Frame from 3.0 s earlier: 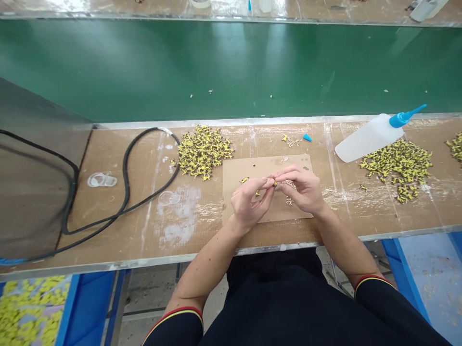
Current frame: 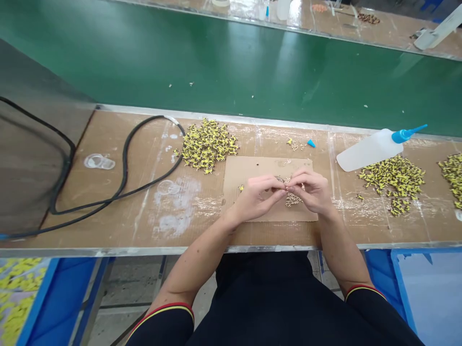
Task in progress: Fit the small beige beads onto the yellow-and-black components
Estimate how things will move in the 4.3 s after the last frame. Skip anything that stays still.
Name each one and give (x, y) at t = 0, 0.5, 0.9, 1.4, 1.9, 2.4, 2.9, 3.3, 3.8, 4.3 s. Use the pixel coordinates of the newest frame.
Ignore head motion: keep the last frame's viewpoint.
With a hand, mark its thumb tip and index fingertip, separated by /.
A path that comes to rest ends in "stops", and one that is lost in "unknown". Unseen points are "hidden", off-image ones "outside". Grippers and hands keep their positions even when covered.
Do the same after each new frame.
yellow-and-black component: (284, 186) (283, 187) (281, 183) (261, 164) (263, 167) (259, 171) (265, 173) (284, 184) (287, 187) (286, 188)
small beige bead: hidden (285, 187) (284, 184) (284, 182) (284, 182) (283, 182) (295, 180) hidden hidden hidden
left hand: (287, 193)/(288, 194) (284, 188)/(285, 192) (280, 182)/(281, 187) (262, 168)/(263, 158) (262, 170)/(264, 163) (266, 173)/(264, 168) (269, 177)/(269, 170) (282, 185)/(283, 182) (286, 188)/(289, 187) (285, 189)/(291, 188)
right hand: (287, 188)/(285, 190) (284, 187)/(282, 189) (287, 185)/(283, 187) (287, 182)/(285, 186) (288, 183)/(286, 187) (288, 182)/(287, 186) (296, 182)/(295, 184) (295, 186)/(296, 189) (291, 188)/(292, 191) (290, 188)/(290, 191)

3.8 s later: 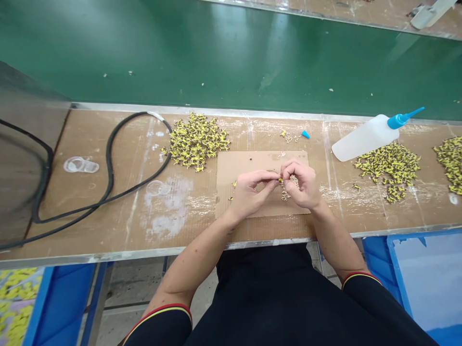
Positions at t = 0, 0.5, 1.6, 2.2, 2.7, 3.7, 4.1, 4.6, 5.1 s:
left hand: (280, 182)/(283, 180) (279, 182)/(284, 181) (275, 179)/(274, 177) (217, 149)/(218, 150) (185, 138)/(184, 136) (239, 177)/(247, 179) (240, 175)/(243, 178) (259, 175)/(263, 179) (276, 183)/(278, 187)
right hand: (285, 181)/(286, 184) (284, 181)/(284, 184) (275, 183)/(279, 178) (283, 177)/(285, 178) (297, 169)/(298, 173) (288, 182)/(287, 188) (293, 175)/(293, 179) (286, 178)/(285, 182) (279, 184)/(276, 187)

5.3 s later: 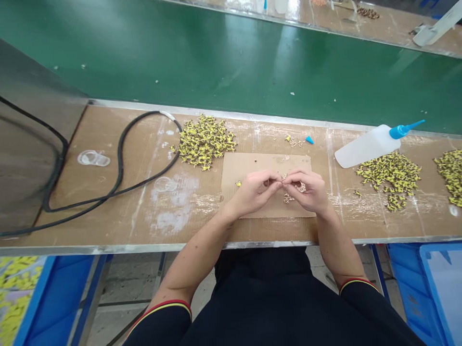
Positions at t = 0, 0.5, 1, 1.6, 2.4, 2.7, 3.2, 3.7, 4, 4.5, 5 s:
yellow-and-black component: (281, 182) (254, 158) (258, 161) (277, 178) (283, 181) (282, 181) (272, 177) (268, 175) (277, 180) (282, 181) hidden
small beige bead: (283, 182) (282, 177) (280, 177) (293, 177) hidden hidden hidden hidden hidden hidden hidden
left hand: (280, 182)/(281, 185) (255, 162)/(257, 151) (261, 164)/(259, 158) (281, 178)/(274, 175) (287, 186)/(280, 184) (288, 186)/(282, 185) (273, 181)/(271, 177) (266, 181)/(263, 170) (279, 183)/(273, 180) (281, 185)/(279, 174) (241, 154)/(240, 150)
right hand: (284, 184)/(282, 187) (282, 178)/(281, 181) (282, 178)/(281, 180) (292, 178)/(292, 181) (286, 181)/(285, 184) (284, 181)/(283, 184) (271, 179)/(276, 180) (262, 179)/(271, 176) (274, 182)/(276, 183) (283, 182)/(283, 184) (289, 177)/(292, 168)

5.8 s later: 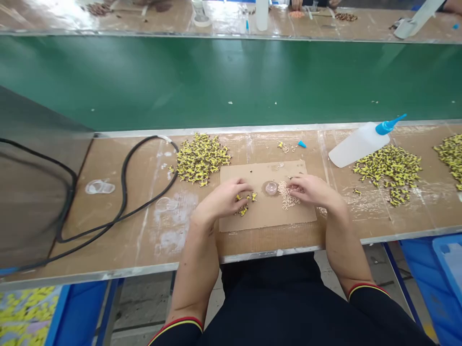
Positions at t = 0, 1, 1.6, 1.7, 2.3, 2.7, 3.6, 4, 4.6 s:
left hand: (247, 198)/(253, 194) (237, 196)/(239, 197) (234, 204)/(238, 202) (234, 205)/(238, 202) (238, 208)/(239, 208) (236, 208)/(239, 206) (240, 193)/(235, 197) (242, 183)/(242, 186) (243, 181)/(246, 186)
right hand: (291, 191)/(288, 191) (282, 194)/(281, 195) (292, 186)/(290, 187) (293, 186)/(290, 187) (288, 182)/(286, 185) (292, 179)/(289, 182) (301, 185)/(300, 187) (295, 181)/(287, 178) (291, 202)/(287, 209)

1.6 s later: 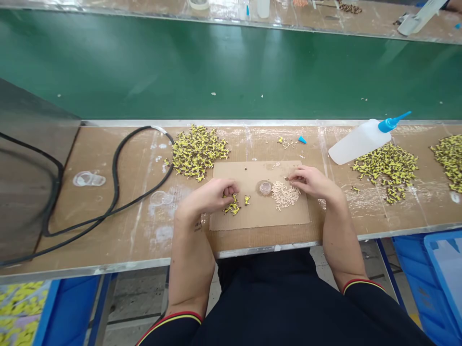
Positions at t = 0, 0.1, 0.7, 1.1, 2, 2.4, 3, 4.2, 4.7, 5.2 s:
yellow-and-black component: hidden hidden hidden hidden (241, 184) (242, 175) hidden hidden hidden (275, 190)
small beige bead: hidden hidden hidden hidden hidden hidden hidden hidden (287, 183) (277, 189)
left hand: (231, 199)/(235, 196) (232, 199)/(235, 197) (235, 203)/(237, 202) (233, 202)/(237, 201) (237, 187)/(233, 192) (241, 177)/(240, 180) (242, 176)/(245, 181) (240, 175)/(244, 180) (244, 179)/(246, 181) (278, 193)/(277, 195)
right hand: (291, 182)/(288, 183) (292, 182)/(289, 183) (287, 177)/(284, 181) (291, 174)/(288, 178) (300, 181)/(299, 183) (294, 176)/(287, 173) (289, 198)/(285, 205) (289, 196)/(285, 203) (289, 186)/(286, 188) (278, 192)/(276, 194)

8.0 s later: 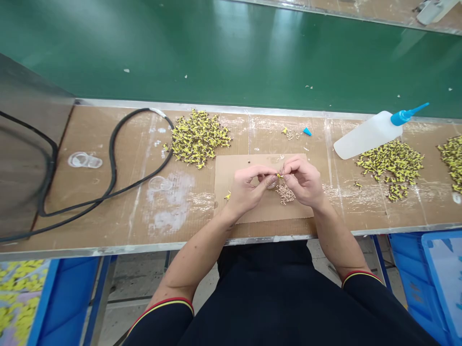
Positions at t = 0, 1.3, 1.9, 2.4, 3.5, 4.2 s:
left hand: (279, 177)/(278, 176) (270, 168)/(271, 167) (195, 142)/(199, 143) (241, 193)/(245, 195) (248, 173)/(247, 174) (245, 167)/(251, 167)
right hand: (283, 175)/(283, 179) (283, 171)/(281, 164) (296, 167)/(295, 172) (288, 183)/(288, 188) (282, 178)/(280, 182) (278, 180)/(277, 184)

